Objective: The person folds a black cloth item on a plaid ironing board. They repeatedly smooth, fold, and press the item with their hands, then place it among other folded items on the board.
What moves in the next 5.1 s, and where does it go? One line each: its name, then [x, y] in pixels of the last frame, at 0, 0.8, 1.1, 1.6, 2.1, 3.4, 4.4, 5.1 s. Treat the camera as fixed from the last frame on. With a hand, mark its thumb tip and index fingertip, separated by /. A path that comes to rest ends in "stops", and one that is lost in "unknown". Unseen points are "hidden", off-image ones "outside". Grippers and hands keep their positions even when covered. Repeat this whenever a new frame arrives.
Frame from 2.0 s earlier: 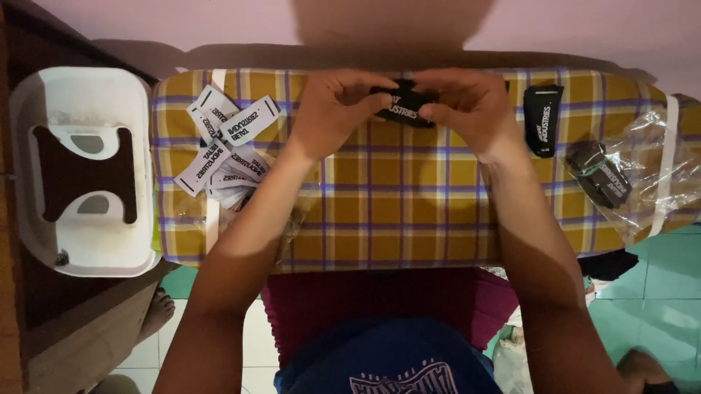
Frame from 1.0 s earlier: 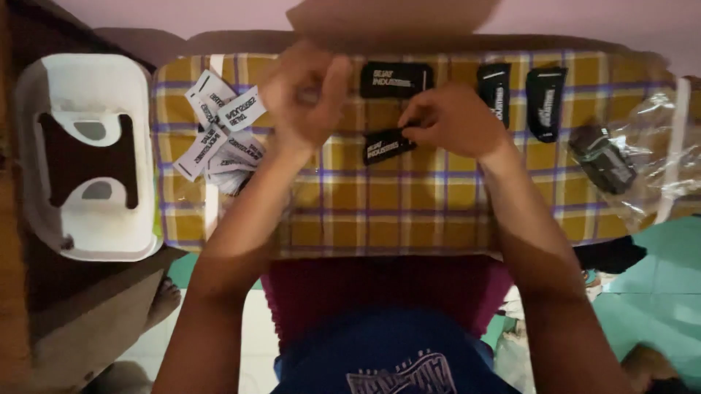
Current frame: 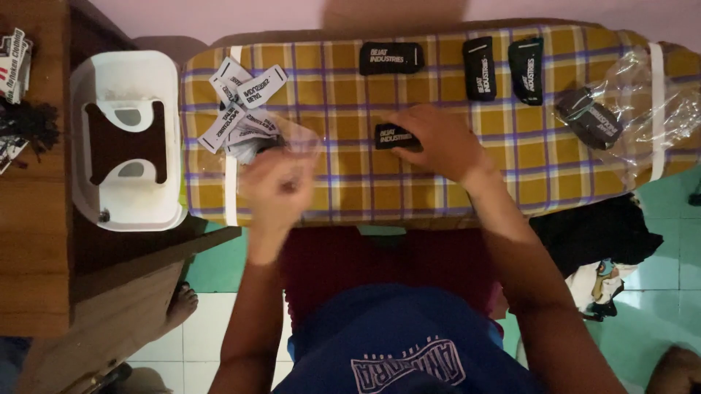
stack of black fabric labels: [403, 136] [399, 131] [396, 131] [396, 133] [398, 133] [390, 128] [394, 127] [396, 127]
left hand: [311, 158]/[312, 168] [389, 143]/[380, 126] [389, 142]/[377, 123] [386, 145]/[381, 125] [384, 141]/[380, 129] [384, 142]/[387, 131] [386, 150]/[393, 132] [387, 153]/[390, 135]
right hand: [393, 150]/[390, 120] [415, 133]/[412, 124] [415, 137]/[415, 118] [415, 130]/[418, 121] [419, 135]/[419, 123] [392, 150]/[405, 104] [397, 161]/[406, 114] [414, 144]/[419, 106]

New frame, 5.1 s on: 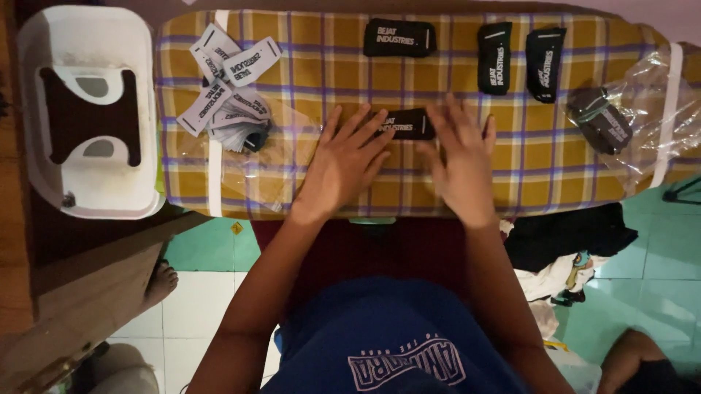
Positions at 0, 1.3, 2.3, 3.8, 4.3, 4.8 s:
stack of black fabric labels: [401, 124] [404, 124] [403, 126] [412, 50] [410, 78] [393, 119]
left hand: [389, 151]/[394, 133] [392, 151]/[398, 133] [391, 152]/[400, 134] [427, 58]/[409, 13] [394, 54]/[400, 26] [387, 121]/[388, 101]
right hand: [419, 144]/[428, 103] [421, 121]/[427, 115] [419, 124]/[421, 116] [452, 69]/[496, 14] [427, 93]/[450, 52] [408, 118]/[396, 99]

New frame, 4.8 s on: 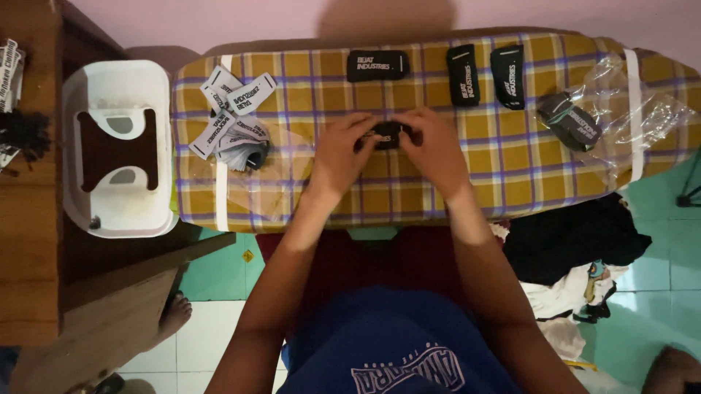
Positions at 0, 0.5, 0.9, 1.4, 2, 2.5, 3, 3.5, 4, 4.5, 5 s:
stack of black fabric labels: [386, 135] [389, 138] [390, 139] [388, 137] [395, 138] [395, 138] [395, 138] [393, 136] [396, 136] [394, 134] [401, 133]
black fabric label with white back: [252, 94] [252, 94] [262, 96] [261, 94] [406, 122] [398, 113] [395, 126] [392, 129] hidden hidden hidden
left hand: [380, 136]/[380, 120] [345, 133]/[344, 125] [274, 107]/[274, 108] [269, 101]/[268, 109] [418, 124]/[417, 94] [387, 110]/[388, 112] [382, 122]/[382, 121] [382, 130]/[380, 128] [388, 151]/[389, 134] [383, 138]/[382, 137] [393, 137]/[380, 137]
right hand: [399, 133]/[387, 117] [395, 148]/[395, 125] [392, 151]/[395, 123] [394, 149]/[397, 123] [406, 131]/[418, 94] [415, 124]/[416, 116] [411, 126]/[411, 122] [405, 129]/[404, 128] [405, 142]/[406, 132] [371, 170]/[387, 118] [409, 161]/[426, 120]

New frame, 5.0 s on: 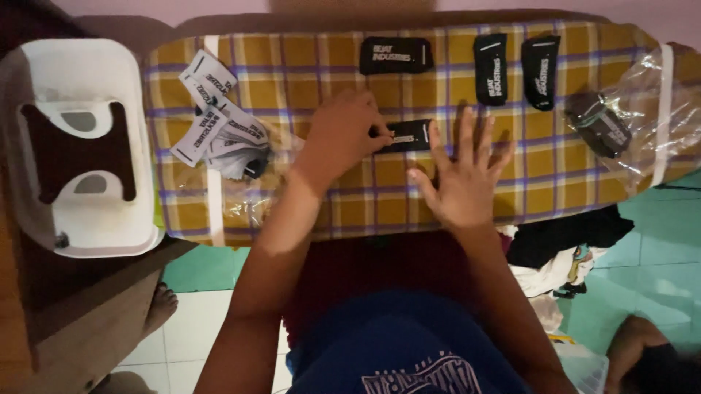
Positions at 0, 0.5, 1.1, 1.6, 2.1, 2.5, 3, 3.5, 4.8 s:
black fabric label with white back: [208, 76] [208, 76] [208, 76] [194, 73] [217, 87] [392, 175] [409, 176] [398, 145] [392, 141]
white-backed printed fabric label: hidden hidden hidden hidden [225, 88] [372, 169] [331, 158] [283, 145] [283, 145]
left hand: [392, 142]/[378, 140] [388, 127]/[389, 111] [295, 76]/[303, 90] [210, 79]/[195, 77] [228, 81]/[224, 67] [381, 182]/[379, 167] [347, 170]/[328, 142] [385, 139]/[387, 134] [379, 140]/[375, 128]
right hand: [409, 168]/[429, 122] [388, 169]/[405, 118] [405, 168]/[422, 118] [395, 176]/[423, 120] [397, 175]/[425, 120] [390, 185]/[387, 155] [396, 172]/[405, 165] [406, 148]/[410, 126] [401, 142]/[405, 126]

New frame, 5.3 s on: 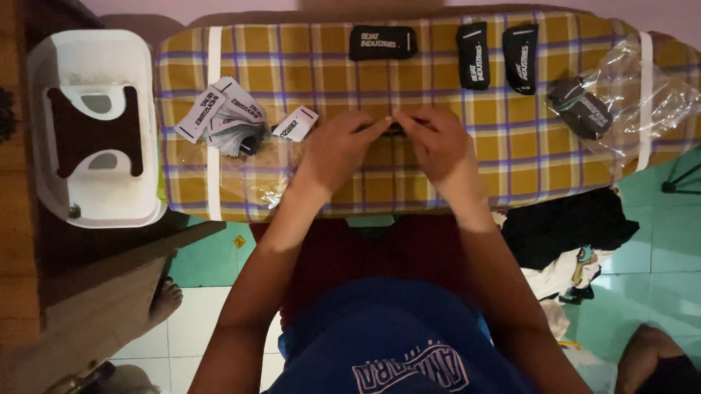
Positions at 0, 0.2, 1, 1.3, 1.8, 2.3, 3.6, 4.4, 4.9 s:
stack of black fabric labels: [391, 127] [387, 130] outside outside [367, 10] [373, 0] [366, 2] [373, 4] [361, 9]
left hand: [369, 132]/[388, 120] [367, 135]/[382, 126] outside outside/[383, 7] outside outside/[420, 1] outside/[401, 13] outside outside
right hand: [411, 127]/[398, 112] [406, 131]/[394, 119] [378, 3]/outside [383, 18]/[386, 49] [384, 30]/[392, 56] [391, 29]/[373, 12] [386, 25]/[382, 73] [388, 31]/[385, 61] [377, 39]/[379, 66]

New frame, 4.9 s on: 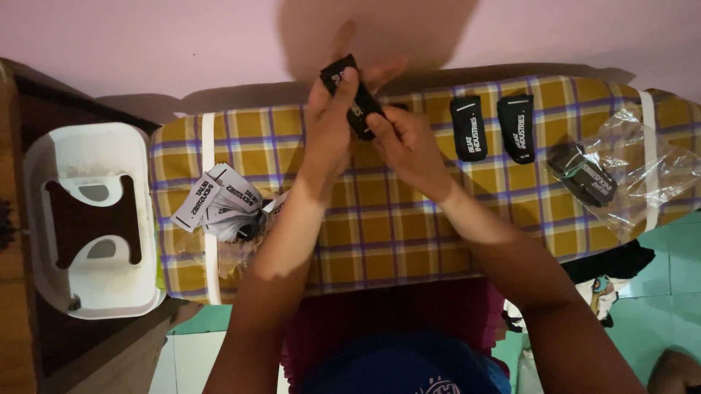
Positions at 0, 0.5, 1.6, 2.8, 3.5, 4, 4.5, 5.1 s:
stack of black fabric labels: [353, 97] [390, 76] [361, 104] [404, 87] [372, 92] [377, 85] [389, 151] [393, 158]
left hand: [350, 72]/[351, 27] [337, 82]/[312, 19] [315, 59]/[361, 37] [361, 119]/[419, 87] [370, 81]/[381, 59] [369, 71]/[380, 45] [374, 54]/[384, 39] [373, 171]/[385, 139]
right hand: [370, 123]/[374, 142] [401, 107]/[400, 126] [377, 127]/[373, 144] [411, 103]/[391, 114] [383, 114]/[375, 135] [391, 90]/[390, 56] [393, 144]/[372, 134] [394, 160]/[386, 146]

